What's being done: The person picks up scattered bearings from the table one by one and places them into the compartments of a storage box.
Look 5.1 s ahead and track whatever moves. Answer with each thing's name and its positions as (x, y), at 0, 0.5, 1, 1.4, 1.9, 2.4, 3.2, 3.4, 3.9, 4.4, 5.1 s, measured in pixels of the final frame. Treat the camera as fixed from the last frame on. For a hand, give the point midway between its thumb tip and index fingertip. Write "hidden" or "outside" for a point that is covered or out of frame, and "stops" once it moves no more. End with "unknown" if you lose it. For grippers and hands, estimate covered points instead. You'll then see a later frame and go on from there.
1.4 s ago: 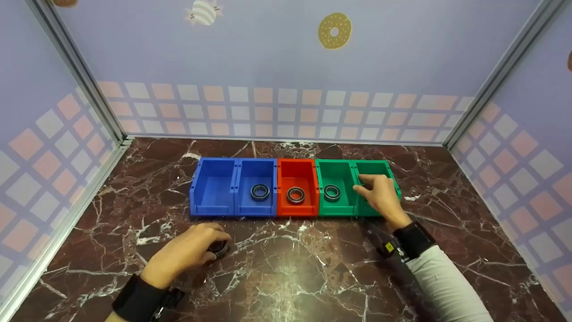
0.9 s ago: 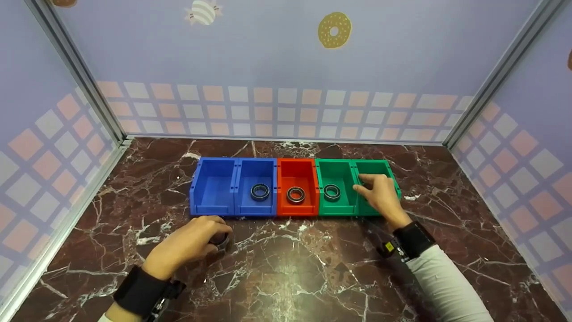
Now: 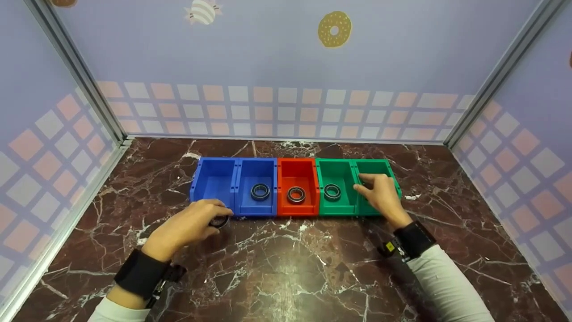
black ring bearing: (217, 219) (219, 212) (216, 201) (217, 194) (215, 188) (210, 185) (214, 185) (216, 185) (218, 187) (220, 189) (221, 191)
left hand: (222, 218) (222, 210) (223, 198) (222, 193) (220, 187) (216, 184) (218, 182) (219, 182) (222, 184) (222, 186) (221, 189)

